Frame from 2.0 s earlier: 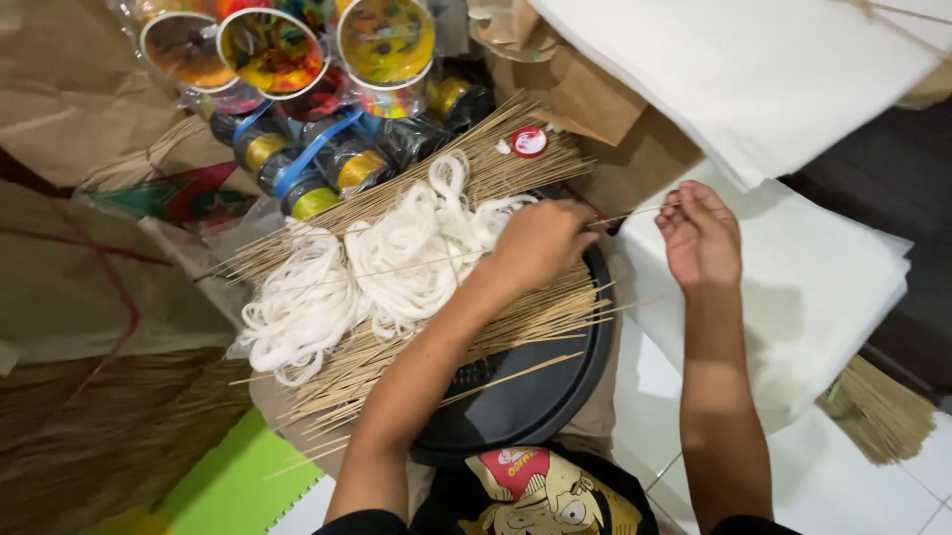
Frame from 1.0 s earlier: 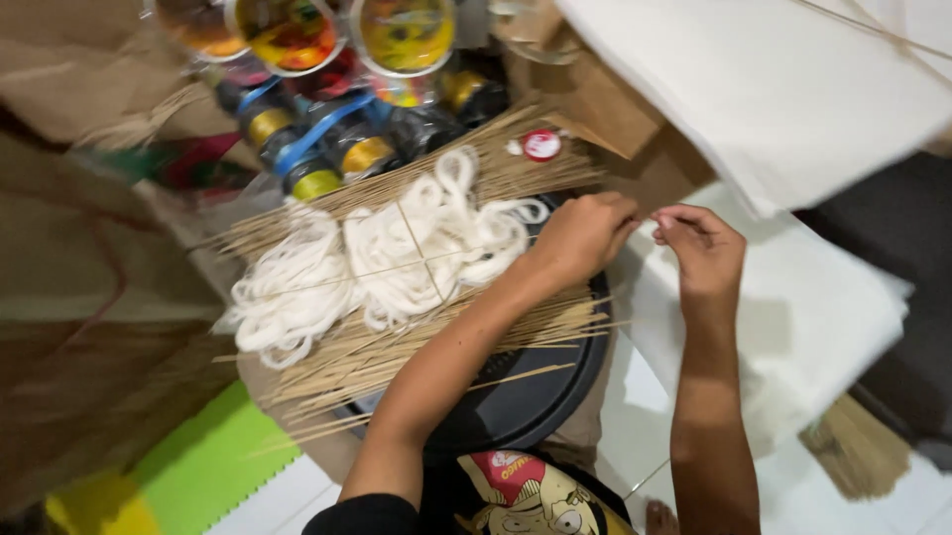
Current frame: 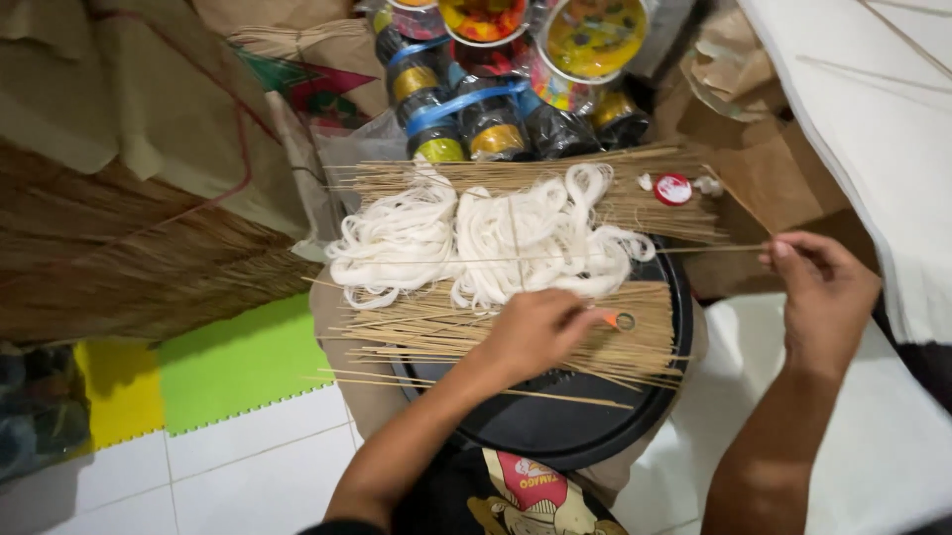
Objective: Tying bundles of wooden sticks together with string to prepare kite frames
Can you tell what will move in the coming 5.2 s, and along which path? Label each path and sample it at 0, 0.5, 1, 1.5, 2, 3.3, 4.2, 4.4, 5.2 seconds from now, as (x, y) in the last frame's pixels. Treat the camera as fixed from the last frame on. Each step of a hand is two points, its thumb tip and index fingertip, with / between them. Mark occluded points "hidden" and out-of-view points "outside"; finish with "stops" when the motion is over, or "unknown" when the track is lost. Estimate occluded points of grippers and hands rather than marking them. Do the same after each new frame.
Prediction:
cross-shaped bamboo kite frame with string: (519, 257) (538, 259) (538, 235) (551, 238) (549, 231) (566, 227) stops
left hand: (606, 319)/(581, 325) (540, 274)/(542, 273) (539, 257)/(543, 251) (566, 275)/(530, 293) (797, 287)/(794, 278) (801, 291)/(796, 293) stops
right hand: (776, 242)/(779, 238) (805, 247)/(806, 240) (798, 248)/(798, 245) (813, 268)/(813, 264) (813, 280)/(817, 275) (807, 307)/(808, 299) (797, 305)/(796, 297) stops

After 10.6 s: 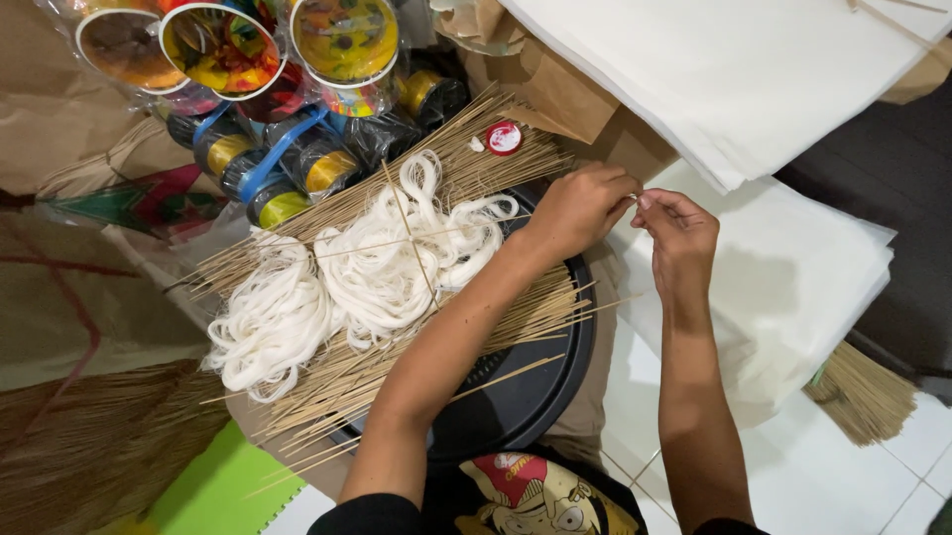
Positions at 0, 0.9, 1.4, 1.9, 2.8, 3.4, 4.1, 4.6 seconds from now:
left hand: (630, 200)/(633, 196) (632, 194)/(644, 191) (630, 192)/(642, 200) (633, 191)/(630, 200) (630, 195)/(630, 198) (611, 195)/(619, 202) (616, 194)/(621, 203) (611, 195)/(613, 207)

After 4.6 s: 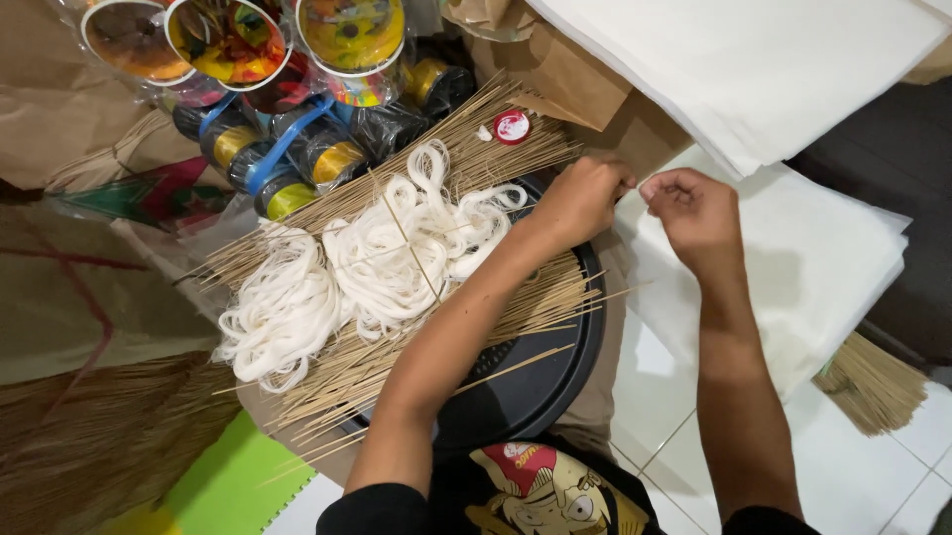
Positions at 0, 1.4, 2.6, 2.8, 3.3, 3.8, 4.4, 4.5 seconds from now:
left hand: (621, 184)/(624, 195) (603, 177)/(603, 190) (595, 187)/(603, 196) (600, 180)/(607, 189) (607, 180)/(611, 194) (617, 186)/(615, 203) (620, 199)/(616, 208) (620, 196)/(615, 207)
right hand: (646, 192)/(643, 187) (629, 191)/(626, 187) (630, 187)/(625, 186) (623, 193)/(618, 192) (633, 195)/(628, 191) stops

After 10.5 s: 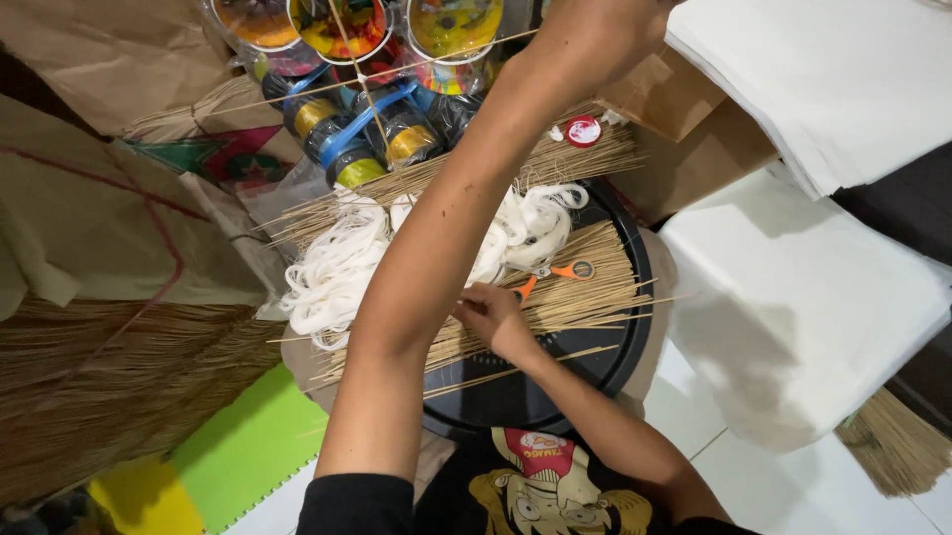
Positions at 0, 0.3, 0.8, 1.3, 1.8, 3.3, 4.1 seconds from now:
cross-shaped bamboo kite frame with string: (361, 79) (363, 76) (381, 69) (415, 33) (379, 14) (336, 29) (316, 45)
right hand: (451, 303)/(446, 305) (447, 306)/(442, 313) (455, 305)/(448, 306) (477, 289)/(470, 286) (486, 287)/(478, 287) (533, 274)/(519, 266) (531, 277)/(528, 278)

